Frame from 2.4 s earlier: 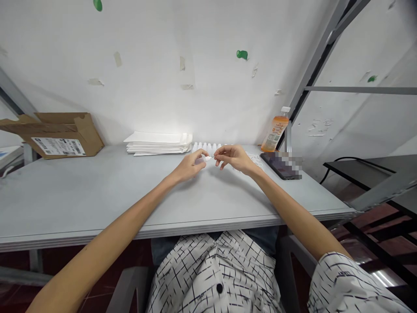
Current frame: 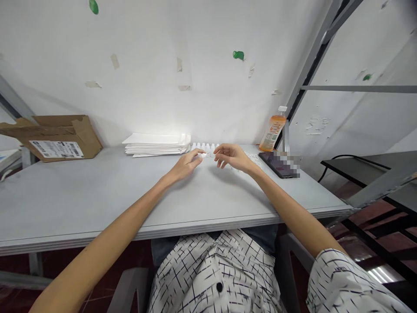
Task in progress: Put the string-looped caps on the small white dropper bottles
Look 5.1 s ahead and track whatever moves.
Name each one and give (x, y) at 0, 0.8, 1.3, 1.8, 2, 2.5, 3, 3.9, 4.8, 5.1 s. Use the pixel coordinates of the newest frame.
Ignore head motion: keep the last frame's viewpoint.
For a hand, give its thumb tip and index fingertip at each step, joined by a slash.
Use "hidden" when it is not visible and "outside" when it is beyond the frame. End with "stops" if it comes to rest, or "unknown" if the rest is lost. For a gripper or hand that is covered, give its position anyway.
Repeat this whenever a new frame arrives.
small white dropper bottle: (201, 156) (187, 148) (159, 151) (159, 153) stops
small white dropper bottle: hidden hidden (193, 153) (193, 153) (193, 153) (196, 153) (198, 153) (204, 165) (208, 163) (209, 162)
white string loop: hidden hidden hidden hidden hidden hidden hidden (250, 158) (221, 158) (217, 159)
left hand: (203, 158)/(206, 155) (193, 151)/(189, 148) (165, 153)/(159, 149) unknown
right hand: (214, 157)/(215, 156) (220, 159)/(217, 161) (222, 159)/(218, 162) (224, 161)/(218, 162) (224, 160)/(218, 162) (224, 160)/(217, 160) (226, 156)/(220, 157) (251, 158)/(251, 158) (226, 152)/(226, 155) (220, 158)/(218, 160)

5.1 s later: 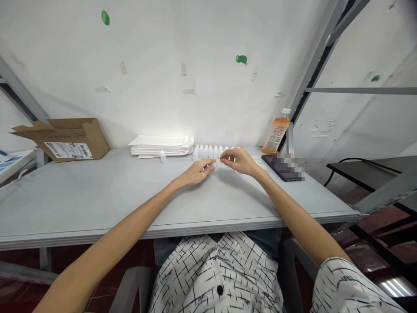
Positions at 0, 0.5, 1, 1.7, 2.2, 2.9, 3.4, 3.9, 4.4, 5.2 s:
left hand: (216, 167)/(218, 164) (215, 166)/(219, 166) (216, 166)/(220, 169) (211, 165)/(216, 152) (214, 164)/(215, 166) (212, 163)/(217, 158) (215, 159)/(218, 156) (214, 162)/(217, 161) (209, 161)/(216, 161) (213, 160)/(216, 158)
right hand: (222, 160)/(221, 162) (219, 162)/(218, 163) (219, 166)/(217, 163) (215, 163)/(219, 162) (215, 162)/(216, 162) (217, 157)/(220, 159) (216, 159)/(214, 157) (215, 161)/(216, 161) (216, 160)/(218, 160) (216, 159)/(214, 158)

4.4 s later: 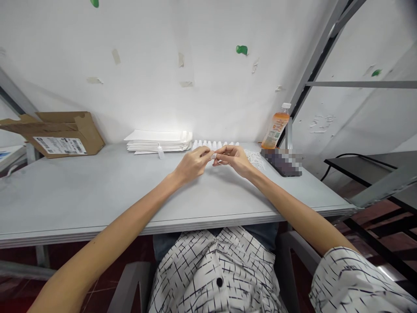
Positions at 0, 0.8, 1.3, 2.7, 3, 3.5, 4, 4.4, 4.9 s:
small white cap: hidden hidden hidden (234, 165) (234, 165) (233, 165) (223, 164) (224, 156) (213, 160)
left hand: (207, 157)/(215, 156) (211, 155)/(215, 154) (207, 157)/(216, 156) (206, 156)/(208, 155) (208, 156)/(208, 156) (208, 157)/(208, 159) stops
right hand: (215, 156)/(217, 156) (215, 155)/(213, 153) (218, 157)/(216, 154) (236, 159)/(235, 160) (238, 161)/(234, 164) (236, 162)/(233, 164) (222, 171)/(222, 170) (222, 158)/(222, 158) (214, 163)/(212, 161)

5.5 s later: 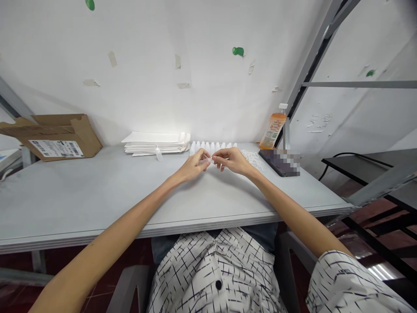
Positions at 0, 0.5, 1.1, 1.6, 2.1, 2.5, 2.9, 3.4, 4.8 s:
right hand: (211, 158)/(212, 163) (210, 153)/(216, 162) (211, 155)/(218, 167) (211, 157)/(215, 162) (211, 157)/(213, 161) (212, 156)/(220, 166) (211, 155)/(221, 166) (211, 157)/(215, 166) (216, 154)/(213, 154)

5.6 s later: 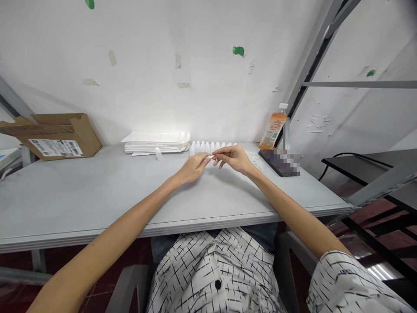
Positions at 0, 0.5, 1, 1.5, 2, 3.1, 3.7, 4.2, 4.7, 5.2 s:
small white dropper bottle: (208, 157) (208, 159) (208, 157) (208, 160) (191, 144) (158, 154) stops
left hand: (211, 157)/(213, 162) (211, 159)/(211, 165) (210, 157)/(210, 162) (210, 159)/(210, 164) (194, 139)/(198, 144) (151, 126)/(158, 135) (152, 126)/(159, 134) (167, 128)/(172, 135) (192, 149)/(195, 145) (197, 159)/(202, 150)
right hand: (214, 156)/(212, 157) (213, 158)/(211, 158) (214, 156)/(214, 155) (212, 156)/(215, 159) (205, 144)/(208, 147) (168, 143)/(165, 147) (167, 144)/(165, 147) (195, 140)/(193, 140) (196, 149)/(197, 151) (237, 141)/(236, 141)

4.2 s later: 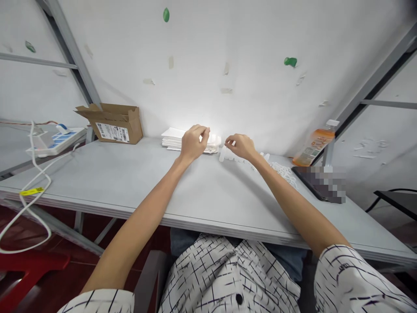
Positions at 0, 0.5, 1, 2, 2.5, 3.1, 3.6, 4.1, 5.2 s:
small white dropper bottle: (222, 156) (221, 151) hidden hidden hidden (229, 165) (228, 166) (227, 164) (231, 164)
white string loop: hidden hidden hidden (279, 152) (246, 161) (243, 163) (241, 165) stops
left hand: (207, 129)/(209, 136) (226, 152)/(228, 149) (227, 163)/(233, 155) (232, 162)/(232, 158) (236, 169)/(239, 159) (238, 169)/(240, 162) (238, 171)/(238, 163) (235, 169)/(236, 161) (241, 166)/(241, 164)
right hand: (227, 144)/(224, 144) (227, 153)/(228, 155) (271, 152)/(269, 152) (276, 148)/(274, 151) (248, 161)/(247, 164) (244, 164)/(243, 167) (241, 167)/(241, 168) (238, 166)/(240, 165) (242, 164)/(243, 165)

